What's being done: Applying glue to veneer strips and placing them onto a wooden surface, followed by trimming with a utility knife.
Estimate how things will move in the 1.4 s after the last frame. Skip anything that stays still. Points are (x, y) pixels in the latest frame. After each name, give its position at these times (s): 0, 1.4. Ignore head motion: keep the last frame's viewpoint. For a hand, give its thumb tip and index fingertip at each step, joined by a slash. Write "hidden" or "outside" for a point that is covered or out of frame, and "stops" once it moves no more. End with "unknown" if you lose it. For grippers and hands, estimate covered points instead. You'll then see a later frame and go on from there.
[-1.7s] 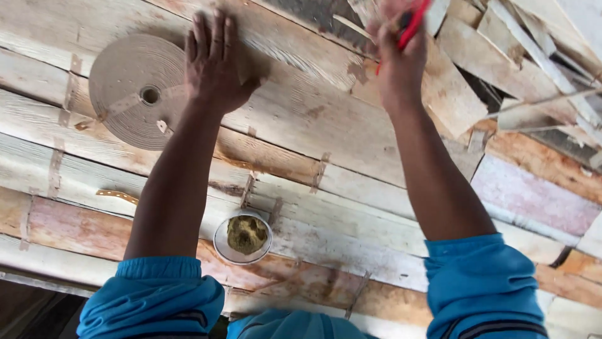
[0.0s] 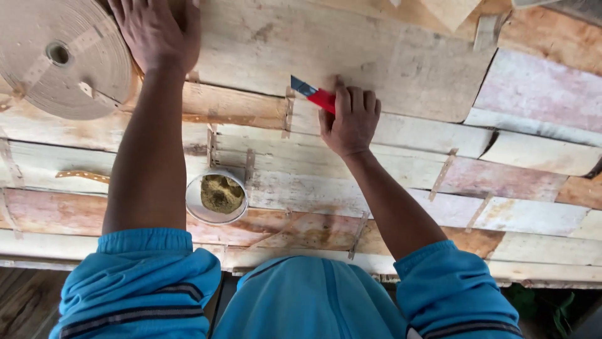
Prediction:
red utility knife: (316, 95) outside
right hand: (325, 103)/(337, 78) outside

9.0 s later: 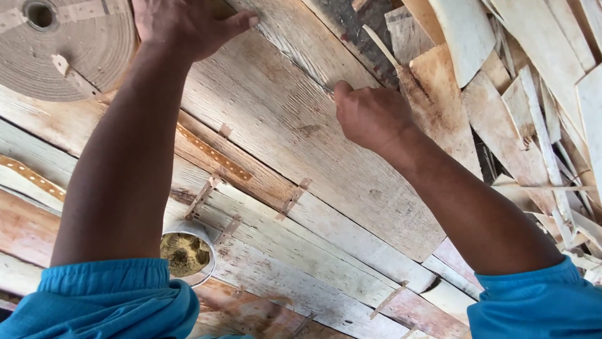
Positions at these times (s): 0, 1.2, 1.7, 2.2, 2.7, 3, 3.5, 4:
right hand: (344, 107)/(342, 94) (372, 131)/(366, 94) (369, 131)/(376, 124) (371, 132)/(379, 127) (360, 122)/(366, 116) (361, 119)/(368, 119) (356, 116)/(360, 109) (363, 125)/(365, 109)

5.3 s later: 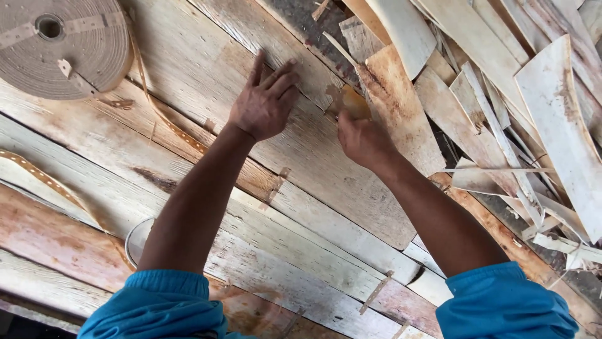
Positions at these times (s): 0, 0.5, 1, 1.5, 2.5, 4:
left hand: (293, 94)/(297, 92) (297, 99)/(288, 102) (296, 103)/(290, 102) (301, 110)/(316, 87) (333, 124)/(346, 101) (326, 120)/(341, 99)
right hand: (339, 126)/(343, 119) (339, 126)/(348, 126) (341, 131)/(348, 127) (339, 121)/(342, 122) (339, 128)/(334, 123) (353, 140)/(350, 135)

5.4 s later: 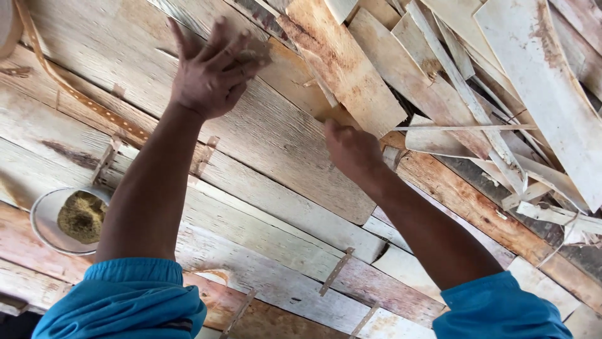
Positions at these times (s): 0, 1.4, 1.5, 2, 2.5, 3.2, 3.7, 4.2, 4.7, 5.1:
left hand: (253, 76)/(269, 60) (246, 72)/(257, 52) (246, 72)/(257, 53) (245, 74)/(259, 49) (245, 73)/(262, 58) (247, 69)/(263, 56) (244, 72)/(263, 58) (302, 87)/(290, 44) (298, 86)/(281, 70) (293, 83)/(278, 75)
right hand: (337, 139)/(337, 133) (272, 87)/(279, 79) (271, 87)/(279, 80) (272, 89)/(275, 81) (283, 90)/(280, 89) (313, 108)/(306, 99) (334, 124)/(324, 119) (329, 123)/(323, 121) (354, 142)/(346, 136) (380, 157)/(370, 148)

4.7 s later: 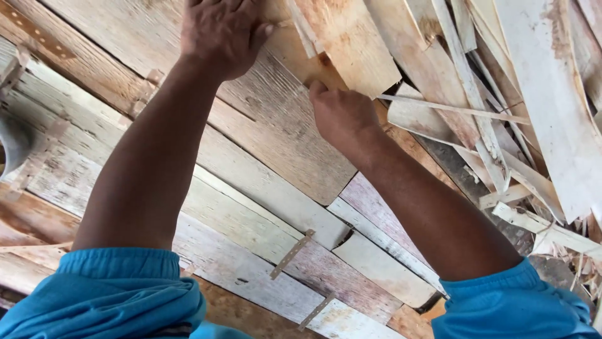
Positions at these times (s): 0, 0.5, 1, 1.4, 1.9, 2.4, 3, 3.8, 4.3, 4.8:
red utility knife: hidden hidden hidden hidden hidden (402, 150) (374, 145) (334, 138) (326, 144) (356, 152)
long thin pale veneer sliver: hidden hidden hidden hidden hidden hidden hidden (312, 92) (303, 94) (352, 88)
left hand: (274, 23)/(256, 2) (269, 21)/(253, 10) (268, 18)/(249, 13) unknown
right hand: (333, 108)/(325, 100) (360, 131)/(351, 119) (379, 151)/(373, 140) (392, 163)/(382, 147) (392, 167)/(392, 156) (381, 164)/(408, 157) (365, 166)/(367, 152) (331, 141)/(342, 131) (329, 148)/(333, 125) (350, 144)/(355, 140)

